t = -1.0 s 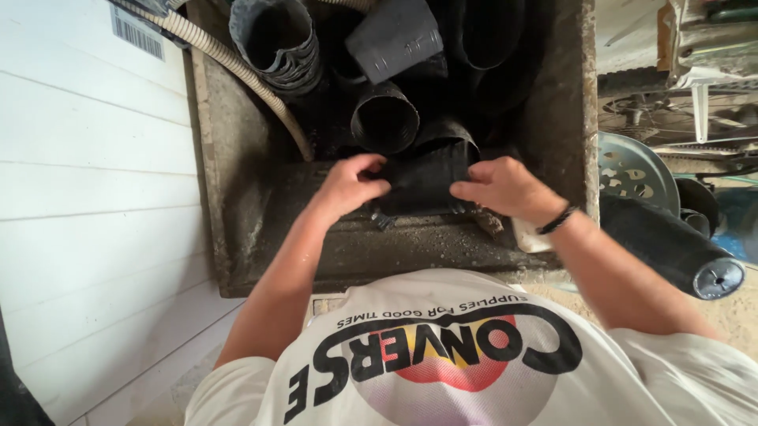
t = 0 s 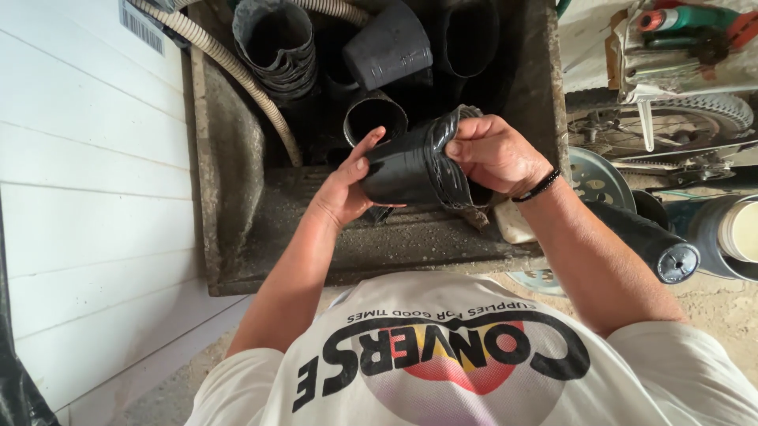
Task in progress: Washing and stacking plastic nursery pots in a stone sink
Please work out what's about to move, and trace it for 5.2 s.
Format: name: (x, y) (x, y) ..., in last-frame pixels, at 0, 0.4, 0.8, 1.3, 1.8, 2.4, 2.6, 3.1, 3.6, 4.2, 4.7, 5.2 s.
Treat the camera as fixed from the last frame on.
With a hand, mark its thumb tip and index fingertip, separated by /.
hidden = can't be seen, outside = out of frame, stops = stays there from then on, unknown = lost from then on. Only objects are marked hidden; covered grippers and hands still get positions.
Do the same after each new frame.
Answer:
stack of black plastic nursery pots: (417, 166) (399, 120) (336, 101) (341, 101) (365, 99) (376, 107) (379, 107) (378, 92) (378, 90) (340, 96) (362, 92) (313, 96)
black plastic nursery pot: hidden hidden (455, 41) (438, 44) (440, 32) stops
black plastic nursery pot: hidden hidden hidden hidden hidden hidden hidden hidden hidden (437, 24) outside outside
left hand: (369, 160)/(380, 129) (372, 137)/(360, 102) (307, 116)/(298, 89) (309, 116)/(305, 88) (332, 118)/(322, 83) (346, 118)/(342, 83) (347, 118)/(340, 85) (354, 110)/(331, 75) (357, 113)/(328, 71) (308, 109)/(300, 85) (331, 106)/(320, 78) (273, 106)/(269, 87)
right hand: (447, 151)/(443, 145) (460, 102)/(460, 114) (496, 51)/(517, 63) (485, 44)/(487, 52) (434, 85)/(439, 69) (422, 120)/(416, 107) (419, 118)/(415, 105) (437, 90)/(433, 90) (432, 91)/(424, 89) (485, 23)/(485, 15) (409, 95)/(411, 94) (451, 36)/(464, 47)

